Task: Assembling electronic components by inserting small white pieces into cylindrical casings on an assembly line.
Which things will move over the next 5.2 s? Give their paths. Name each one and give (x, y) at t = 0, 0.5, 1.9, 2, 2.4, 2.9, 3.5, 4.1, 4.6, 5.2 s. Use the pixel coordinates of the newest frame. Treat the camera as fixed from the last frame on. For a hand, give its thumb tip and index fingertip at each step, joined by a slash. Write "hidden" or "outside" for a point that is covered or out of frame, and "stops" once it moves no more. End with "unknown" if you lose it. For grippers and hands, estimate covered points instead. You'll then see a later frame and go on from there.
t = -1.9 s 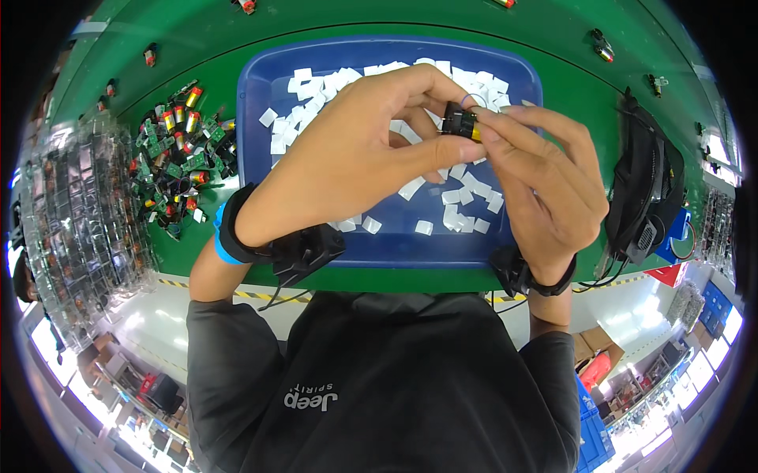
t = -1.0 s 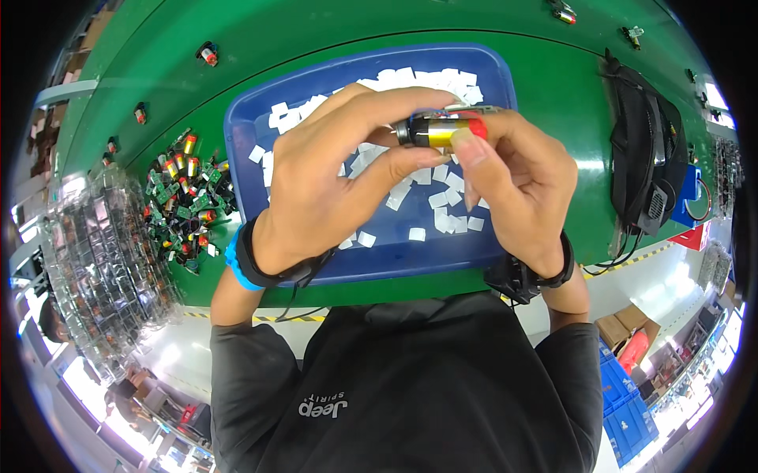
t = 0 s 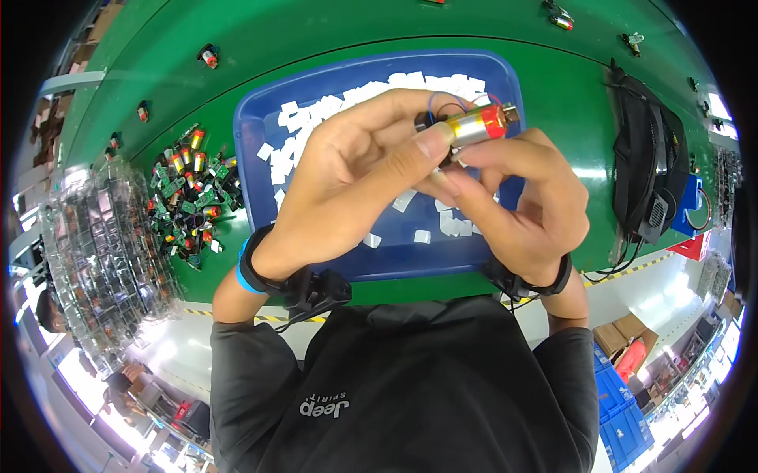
battery and circuit board assembly: (469, 125) (460, 121) (418, 142) (419, 143) (431, 138) (428, 132) (437, 139) (428, 144) (451, 138) (443, 164)
left hand: (446, 141)/(461, 105) (439, 132)/(454, 122) (394, 155)/(405, 105) (393, 160)/(406, 111) (391, 155)/(414, 130) (383, 153)/(415, 144) (394, 168)/(420, 159) (400, 141)/(406, 102) (428, 163)/(421, 146) (421, 165)/(426, 156)
right hand: (452, 172)/(469, 158) (457, 157)/(467, 139) (446, 171)/(451, 128) (445, 175)/(452, 130) (441, 185)/(448, 144) (451, 169)/(464, 149) (484, 149)/(474, 144) (459, 154)/(455, 115) (451, 151)/(459, 121) (446, 176)/(461, 146)

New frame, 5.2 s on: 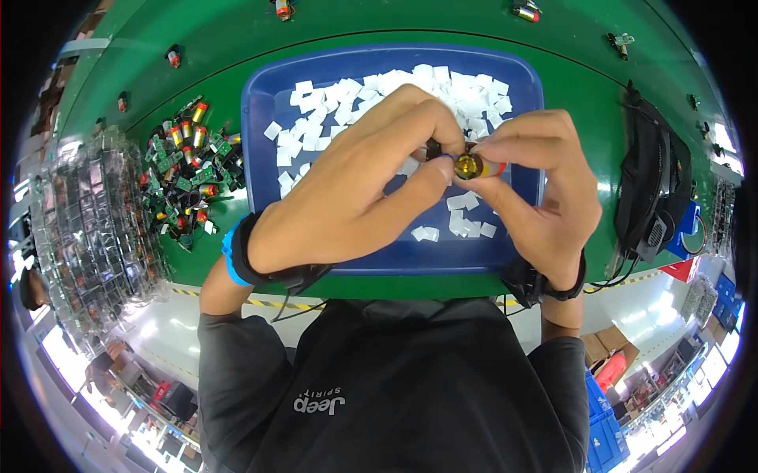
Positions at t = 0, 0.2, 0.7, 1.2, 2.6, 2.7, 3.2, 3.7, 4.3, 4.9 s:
battery and circuit board assembly: (467, 163) (479, 163) (474, 162) (468, 182) (444, 157) (437, 149) (446, 152) (468, 127) (482, 166) (473, 162)
left hand: (445, 161)/(450, 152) (447, 165)/(457, 178) (455, 138)/(464, 166) (464, 174)/(450, 191) (435, 165)/(456, 140) (429, 163)/(450, 132) (446, 181)/(460, 140) (453, 153)/(462, 110) (452, 189)/(473, 132) (433, 167)/(467, 132)
right hand: (466, 175)/(488, 147) (482, 179)/(499, 141) (485, 158)/(491, 122) (472, 171)/(477, 134) (460, 186)/(486, 163) (458, 178)/(479, 158) (471, 169)/(484, 154) (499, 180)/(531, 154) (475, 189)/(493, 167) (469, 177)/(455, 178)

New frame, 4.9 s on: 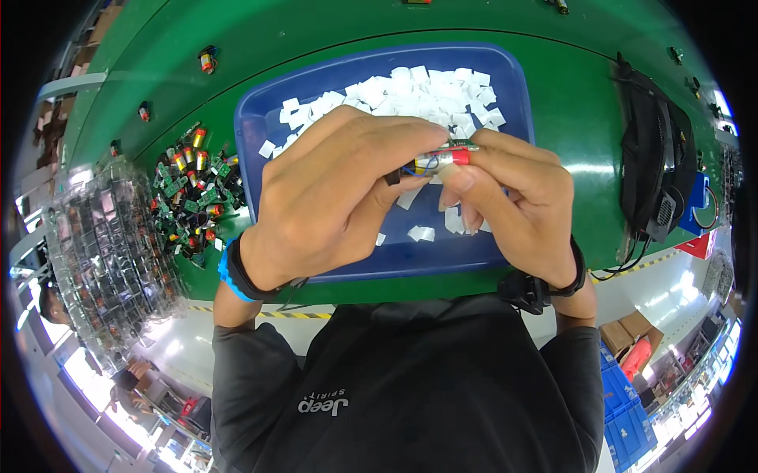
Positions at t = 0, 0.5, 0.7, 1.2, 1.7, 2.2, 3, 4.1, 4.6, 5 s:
battery and circuit board assembly: (436, 161) (333, 15) (312, 18) (213, 50) stops
battery and circuit board assembly: (417, 1) (417, 1) (417, 1) (447, 70) (439, 125) (442, 132) (432, 104) (428, 132) (411, 114) (429, 151)
left hand: (409, 171)/(434, 132) (353, 16)/(337, 12) outside (413, 56)/(417, 25) (413, 98)/(430, 87) (418, 102)/(433, 101) (397, 199)/(407, 152) (418, 179)/(415, 139) (407, 152)/(391, 111) (401, 161)/(403, 139)
right hand: (446, 176)/(436, 178) (442, 163)/(423, 132) (437, 165)/(424, 139) (474, 111)/(473, 84) (466, 146)/(447, 112) (466, 136)/(447, 107) (467, 138)/(467, 120) (458, 148)/(463, 133) (476, 116)/(474, 84) (445, 170)/(447, 123)

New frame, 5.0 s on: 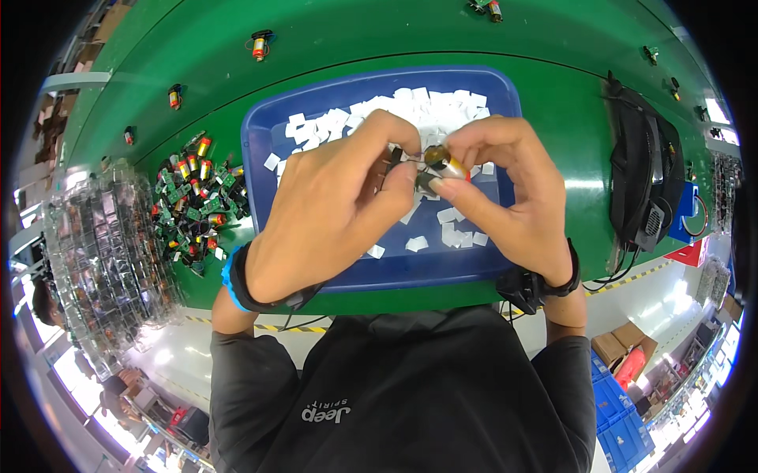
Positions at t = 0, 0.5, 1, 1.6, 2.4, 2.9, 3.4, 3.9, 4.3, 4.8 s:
battery and circuit board assembly: (431, 168) (410, 177) (416, 161) (420, 154) (437, 143) (436, 166) (426, 195) (350, 28) (345, 22) (331, 10)
battery and circuit board assembly: (486, 7) (486, 7) (486, 7) (486, 7) (486, 7) (486, 7) (486, 7) (486, 7) outside (439, 142)
left hand: (403, 176)/(405, 156) (396, 150)/(419, 150) (412, 180)/(432, 147) (434, 177)/(441, 135) (426, 165)/(431, 115) (428, 185)/(434, 146) (421, 208)/(433, 182) (377, 38)/(359, 34) (417, 15)/outside (413, 160)/(410, 136)
right hand: (444, 185)/(447, 142) (446, 198)/(435, 178) (461, 177)/(449, 151) (466, 173)/(450, 150) (444, 177)/(447, 155) (453, 191)/(467, 163) (431, 208)/(422, 169) (448, 159)/(447, 119) (449, 155)/(448, 129) (450, 157)/(454, 135)

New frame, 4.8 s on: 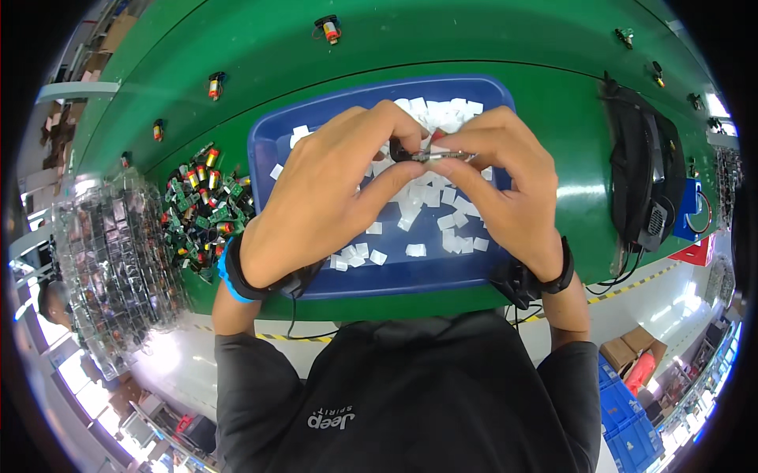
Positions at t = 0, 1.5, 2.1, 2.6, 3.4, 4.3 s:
battery and circuit board assembly: (426, 150) (419, 171) (429, 160) (411, 155) (407, 180) (411, 171)
left hand: (409, 170)/(406, 147) (415, 209)/(408, 186) (426, 217)/(417, 190) (418, 183)/(410, 183) (397, 186)/(406, 171) (409, 189)/(425, 157)
right hand: (445, 165)/(447, 144) (459, 205)/(462, 194) (467, 183)/(474, 174) (458, 180)/(460, 174) (447, 188)/(441, 160) (462, 186)/(444, 166)

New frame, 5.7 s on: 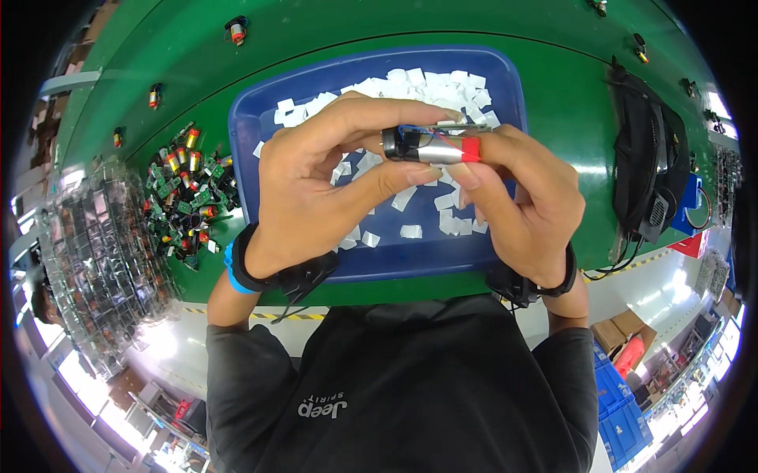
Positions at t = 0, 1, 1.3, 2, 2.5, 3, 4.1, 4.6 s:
battery and circuit board assembly: (432, 144) (415, 174) (413, 164) (309, 46) (204, 55) stops
battery and circuit board assembly: hidden hidden hidden hidden (219, 180) (211, 161) (466, 127) (446, 117)
left hand: (426, 171)/(433, 110) (414, 199)/(434, 152) (423, 185)/(431, 143) (328, 61)/(323, 42) (222, 186)/(212, 154) (214, 185)/(198, 166) (420, 147)/(415, 152) (420, 134)/(428, 101)
right hand: (452, 168)/(454, 144) (445, 197)/(451, 160) (448, 189)/(448, 144) (448, 169)/(445, 113) (446, 159)/(441, 117) (437, 180)/(428, 136) (485, 137)/(475, 70) (462, 150)/(471, 110)

